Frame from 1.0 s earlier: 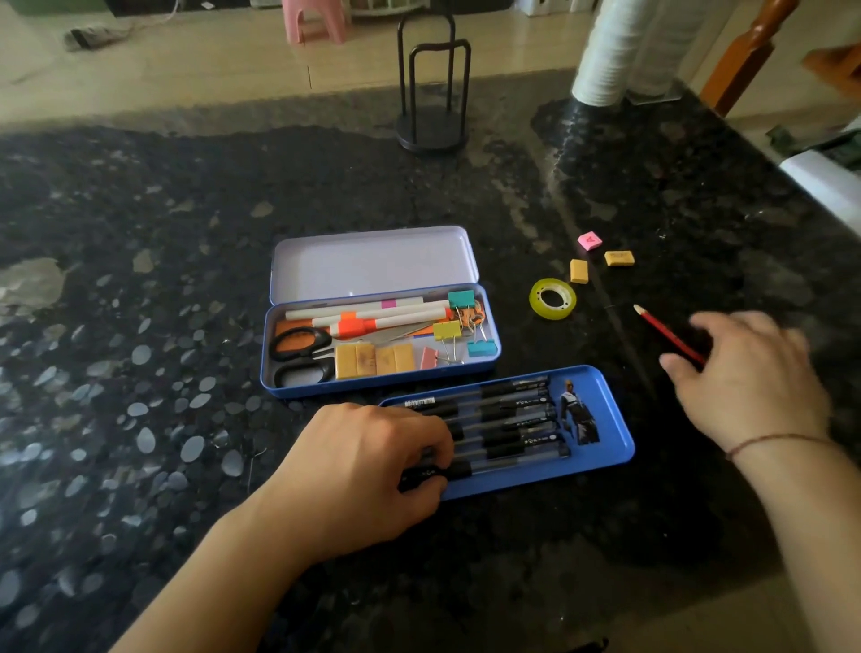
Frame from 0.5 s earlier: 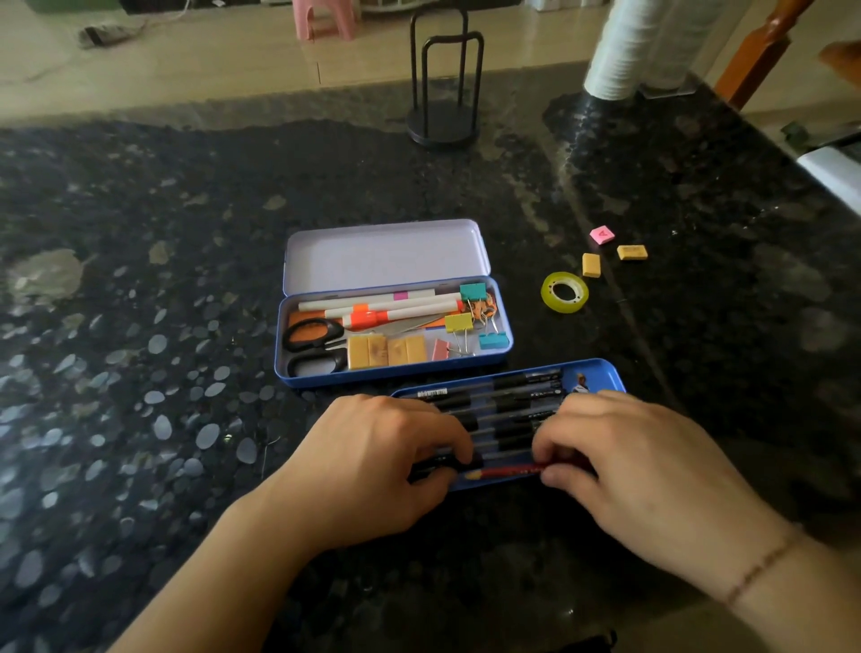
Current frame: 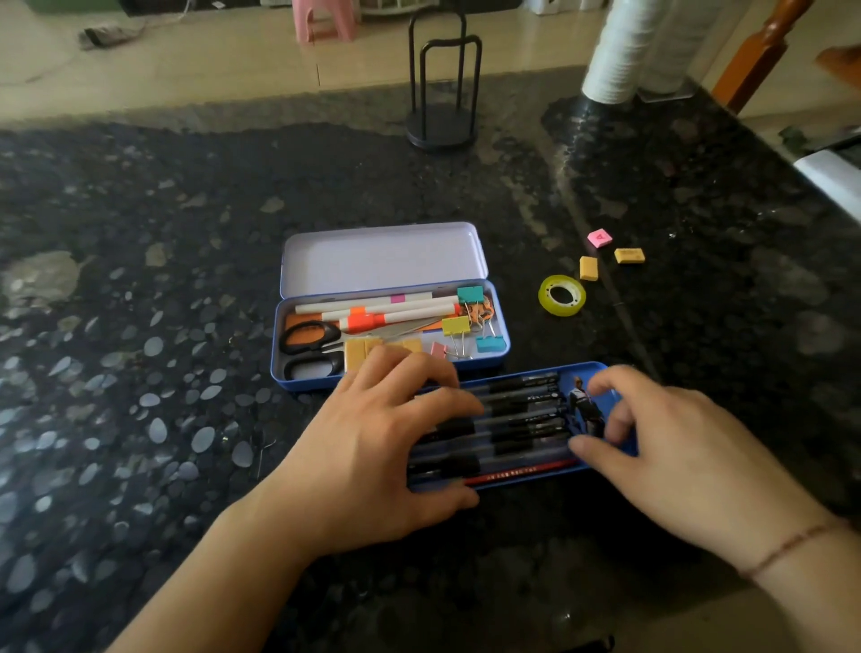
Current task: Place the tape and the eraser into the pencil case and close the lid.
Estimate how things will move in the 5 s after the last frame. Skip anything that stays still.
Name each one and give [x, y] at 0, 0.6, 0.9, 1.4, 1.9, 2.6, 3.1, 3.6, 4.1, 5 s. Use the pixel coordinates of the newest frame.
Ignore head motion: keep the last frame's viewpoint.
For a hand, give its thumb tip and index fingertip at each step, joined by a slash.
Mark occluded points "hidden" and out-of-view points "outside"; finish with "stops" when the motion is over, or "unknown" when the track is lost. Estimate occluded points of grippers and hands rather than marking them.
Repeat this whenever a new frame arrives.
yellow tape roll: [561, 295] [561, 297] [621, 352] [571, 396] stops
yellow eraser: [588, 268] [588, 268] [588, 268] [588, 268] [583, 334] [575, 445] [572, 433] stops
yellow eraser: [630, 256] [630, 256] [630, 256] [630, 256] [630, 256] [630, 256] [630, 256] [630, 278] [598, 432] [598, 434]
left hand: [478, 496]/[479, 407] [487, 499]/[483, 386] [484, 504]/[482, 392] [492, 506]/[492, 384] [491, 496]/[493, 377] [485, 499]/[488, 374] stops
right hand: [556, 434]/[570, 378] [569, 330]/[561, 305] [601, 366]/[623, 353] [585, 422]/[588, 327] [584, 288]/[570, 281] [580, 457]/[568, 444] [613, 375]/[610, 358] [631, 292]/[629, 280] [574, 457]/[599, 461] [606, 319]/[611, 276]

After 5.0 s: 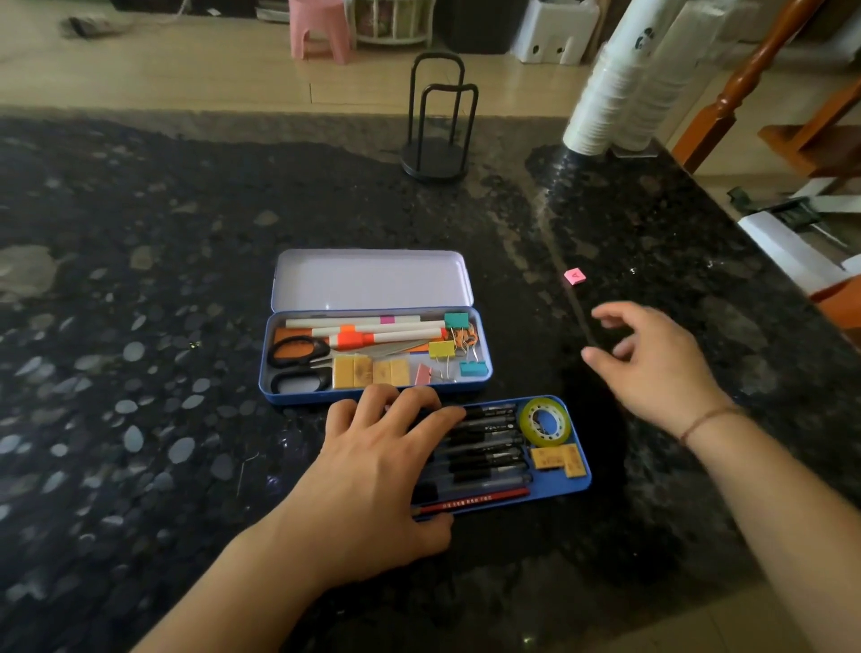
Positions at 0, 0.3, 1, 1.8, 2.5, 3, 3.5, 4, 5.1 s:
red pencil: [471, 501] [471, 501] [471, 501] [471, 501] [471, 501] [471, 501] [414, 430] [378, 383] hidden
yellow tape roll: [543, 421] [543, 421] [543, 421] [543, 421] [543, 421] [543, 421] [505, 358] [459, 326] hidden
yellow eraser: [548, 458] [548, 458] [548, 458] [548, 458] [548, 458] [548, 458] [503, 393] [456, 354] hidden
yellow eraser: [573, 460] [573, 460] [573, 460] [573, 460] [573, 460] [573, 460] [525, 394] [474, 352] hidden
pink eraser: [574, 276] [575, 275] [566, 477] [553, 482] [557, 479] [557, 479] [511, 412] [461, 369] hidden
blue pencil case tray: [474, 458] [474, 457] [472, 459] [471, 459] [472, 459] [470, 459] [415, 388] [378, 351] hidden
black gel pen: [460, 487] [460, 487] [460, 487] [460, 487] [460, 487] [460, 487] [397, 417] [360, 373] hidden
left hand: [466, 518]/[472, 395] [463, 514]/[469, 396] [464, 516]/[469, 397] [463, 519]/[466, 401] [465, 518]/[470, 398] [446, 531]/[450, 403] [332, 455]/[341, 309] [312, 398]/[294, 277] [290, 325]/[276, 300]
right hand: [579, 352]/[585, 313] [565, 274]/[569, 263] [562, 473]/[554, 460] [552, 483]/[556, 485] [559, 461]/[549, 452] [560, 456]/[569, 419] [535, 396]/[528, 386] [487, 348]/[485, 333] [467, 342]/[472, 340]

